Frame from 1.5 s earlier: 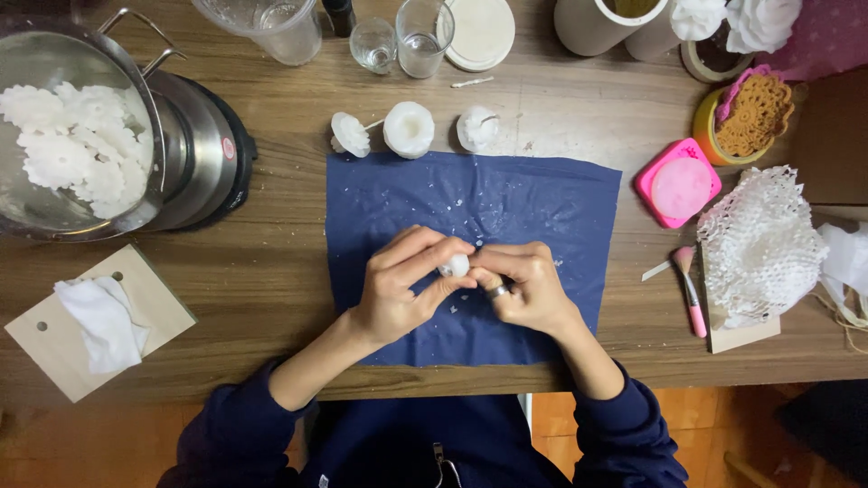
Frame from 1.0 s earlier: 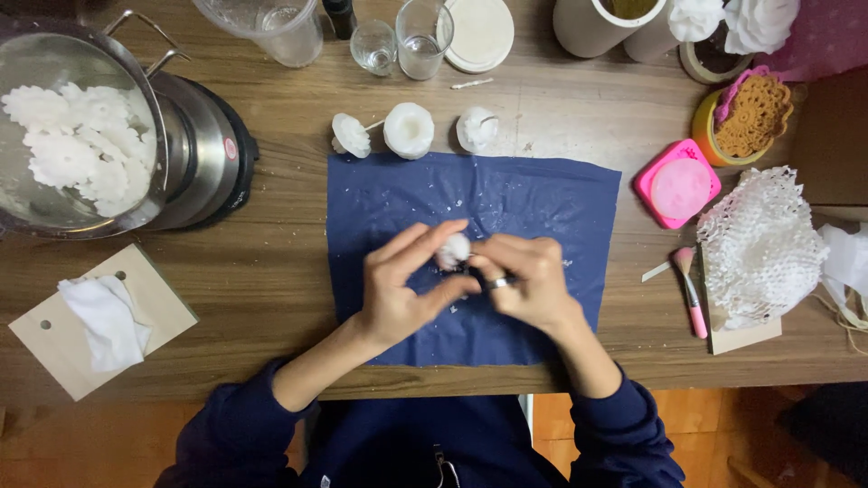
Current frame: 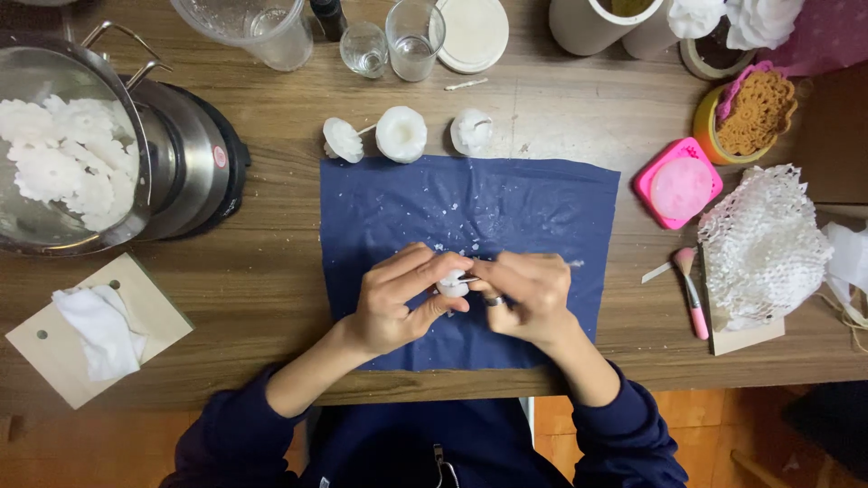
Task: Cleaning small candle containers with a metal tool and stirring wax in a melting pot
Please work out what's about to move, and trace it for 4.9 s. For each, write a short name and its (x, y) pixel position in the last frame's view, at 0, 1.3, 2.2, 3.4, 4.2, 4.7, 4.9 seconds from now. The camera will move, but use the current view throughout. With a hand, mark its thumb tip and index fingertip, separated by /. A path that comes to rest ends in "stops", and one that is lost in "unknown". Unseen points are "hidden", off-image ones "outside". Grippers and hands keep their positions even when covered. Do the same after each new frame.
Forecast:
small white wax candle piece: (453, 283) (414, 290) (456, 256) (450, 257) (439, 260) (438, 265) (439, 271)
thin metal spatula tool: (513, 272) (536, 275) (536, 266) (516, 255) (505, 272) (510, 269) (512, 270)
left hand: (472, 305)/(473, 264) (466, 291)/(471, 278) (455, 269)/(449, 233) (453, 266)/(465, 239) (462, 275)/(461, 247) (462, 276)/(463, 254) (463, 275)/(464, 261)
right hand: (472, 281)/(465, 276) (475, 288)/(500, 282) (476, 268)/(487, 255) (495, 255)/(492, 252) (470, 277)/(457, 273) (468, 278)/(466, 274) (468, 280)/(469, 275)

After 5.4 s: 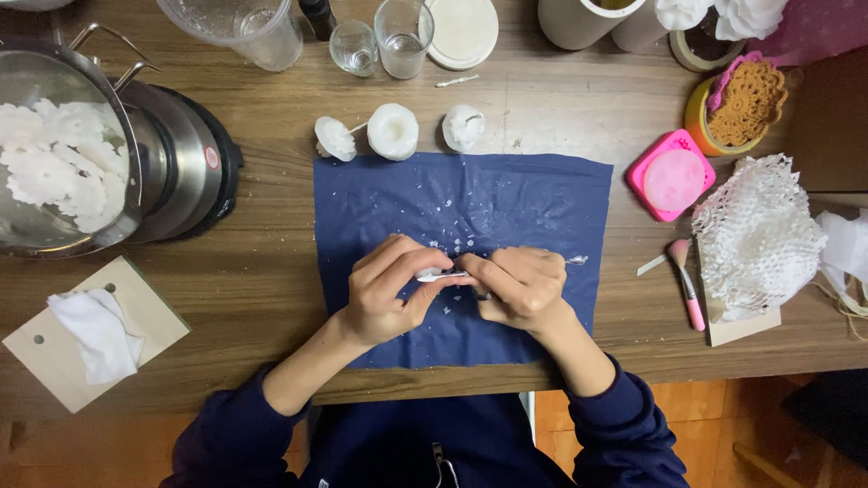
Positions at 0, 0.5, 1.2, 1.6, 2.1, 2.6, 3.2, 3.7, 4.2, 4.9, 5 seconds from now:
small white wax candle piece: (429, 272) (420, 267) (429, 268) (424, 270) (431, 253) (437, 275) (427, 281) (425, 279) (420, 268) (436, 259) (428, 259)
thin metal spatula tool: (502, 268) (494, 264) (504, 269) (498, 270) (500, 265) (505, 272) (504, 276) (514, 271) (523, 260) (540, 258) (539, 257)
left hand: (456, 271)/(453, 263) (452, 259)/(446, 247) (456, 268)/(453, 257) (451, 262)/(450, 261) (457, 263)/(448, 234) (458, 279)/(461, 266) (456, 274)/(454, 275) (455, 270)/(453, 276) (451, 264)/(449, 261) (451, 264)/(462, 246) (452, 265)/(458, 249)
right hand: (466, 273)/(465, 267) (458, 265)/(456, 260) (469, 273)/(467, 266) (464, 270)/(464, 264) (463, 268)/(464, 260) (473, 282)/(467, 269) (474, 279)/(468, 266) (478, 284)/(473, 260) (479, 269)/(486, 251) (489, 274)/(512, 266) (489, 273)/(511, 267)

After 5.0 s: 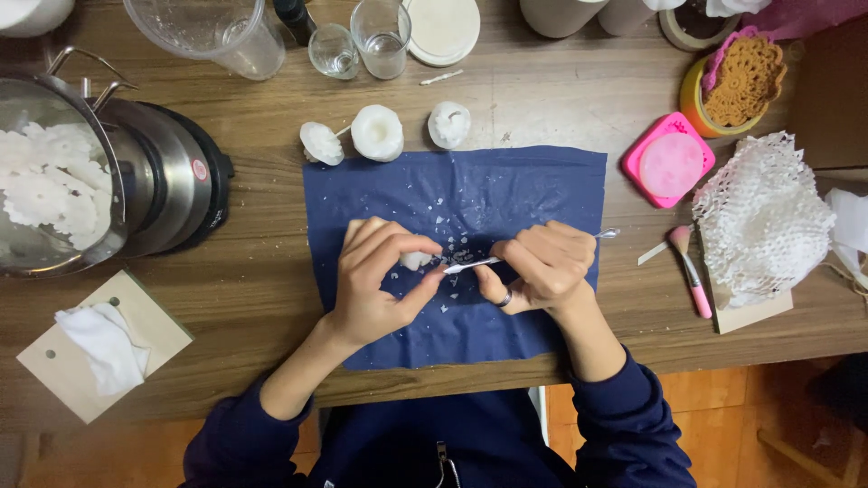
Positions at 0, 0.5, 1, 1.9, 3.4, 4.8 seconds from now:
thin metal spatula tool: (529, 252) (506, 255) (494, 253) (500, 254) (514, 253) (523, 250)
right hand: (477, 270)/(502, 263) (462, 269)/(477, 263) (463, 262)/(451, 263) (459, 262)/(461, 265) (474, 263)/(477, 255) (488, 257)/(484, 244)

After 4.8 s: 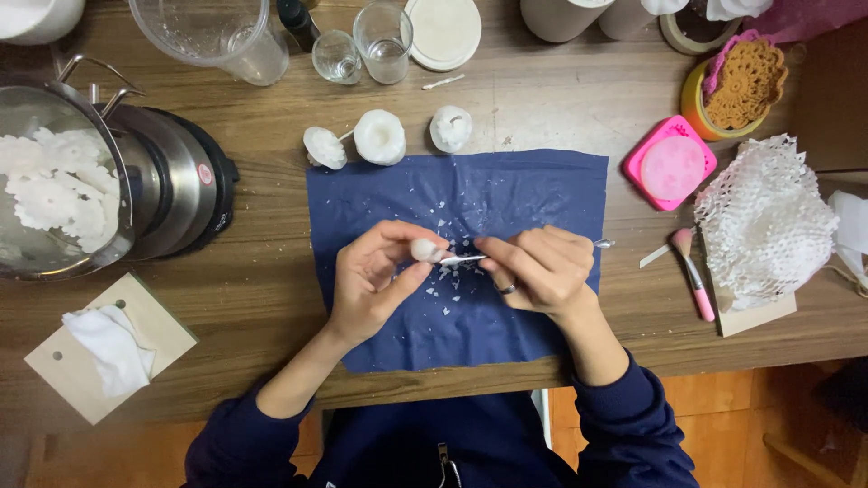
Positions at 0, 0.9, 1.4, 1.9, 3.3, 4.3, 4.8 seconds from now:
small white wax candle piece: (425, 249) (422, 254) (440, 262) (412, 247) (420, 244) (422, 247) (422, 251)
thin metal spatula tool: (523, 252) (519, 248) (500, 268) (500, 251) (490, 258) stops
left hand: (430, 265)/(432, 242) (418, 252)/(396, 219) (444, 264)/(449, 253) (407, 250)/(427, 239) (440, 256)/(440, 227) (442, 261)/(438, 236) (442, 260)/(439, 239)
right hand: (488, 259)/(484, 246) (476, 250)/(479, 243) (457, 272)/(455, 253) (457, 257)/(458, 254) (450, 260)/(454, 261) (453, 261)/(459, 276) (451, 260)/(461, 273)

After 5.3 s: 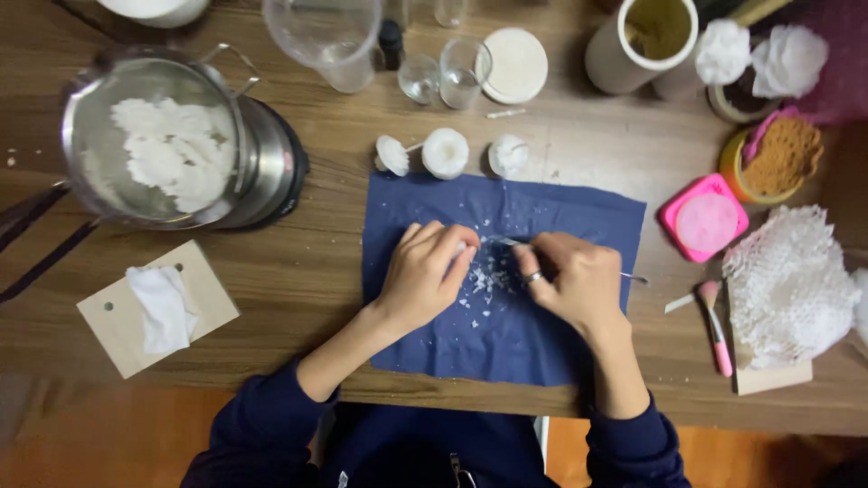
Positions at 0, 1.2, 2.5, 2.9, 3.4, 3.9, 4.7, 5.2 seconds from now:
small white wax candle piece: (460, 248) hidden hidden (440, 285) stops
thin metal spatula tool: (563, 259) (469, 73) (466, 208) (509, 230) (596, 316) (572, 316) (590, 216) (459, 216)
small clear shot glass: (419, 80) (404, 83) (406, 220) (413, 220) stops
steel melting pot with wax: (156, 141) (156, 141) (156, 141) (156, 141) (159, 137) (218, 140) (339, 165) (348, 174)
left hand: (474, 250)/(476, 246) (482, 277)/(498, 264) (485, 291)/(487, 283) (292, 340)/(276, 314) (119, 229)/(19, 204) (184, 236)/(128, 261) (278, 257)/(237, 260) (288, 257)/(251, 259)
right hand: (518, 253)/(531, 262) (386, 110)/(392, 59) (405, 249)/(408, 199) (439, 266)/(430, 192) (523, 331)/(523, 281) (518, 323)/(514, 311) (614, 204)/(590, 201) (469, 204)/(469, 204)

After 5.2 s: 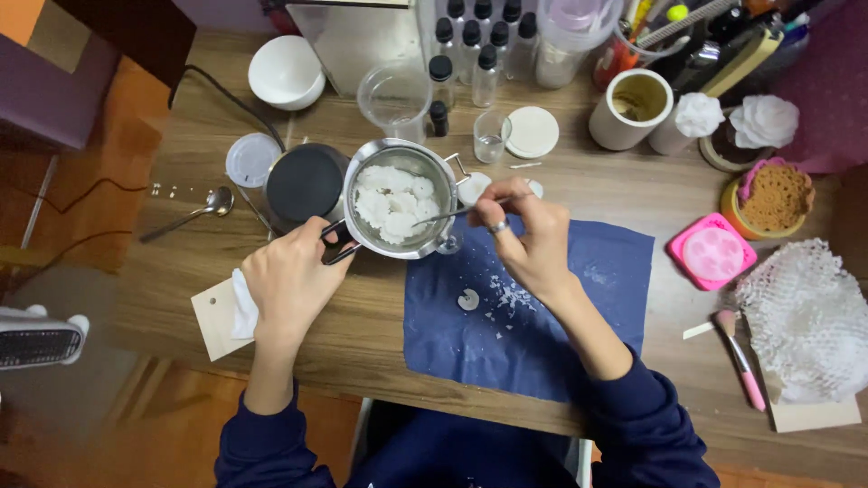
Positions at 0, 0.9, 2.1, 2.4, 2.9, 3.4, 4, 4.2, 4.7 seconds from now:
thin metal spatula tool: (472, 209) (478, 203) (479, 198) stops
left hand: (351, 250)/(326, 246) (351, 248)/(333, 245) (353, 246)/(342, 244) stops

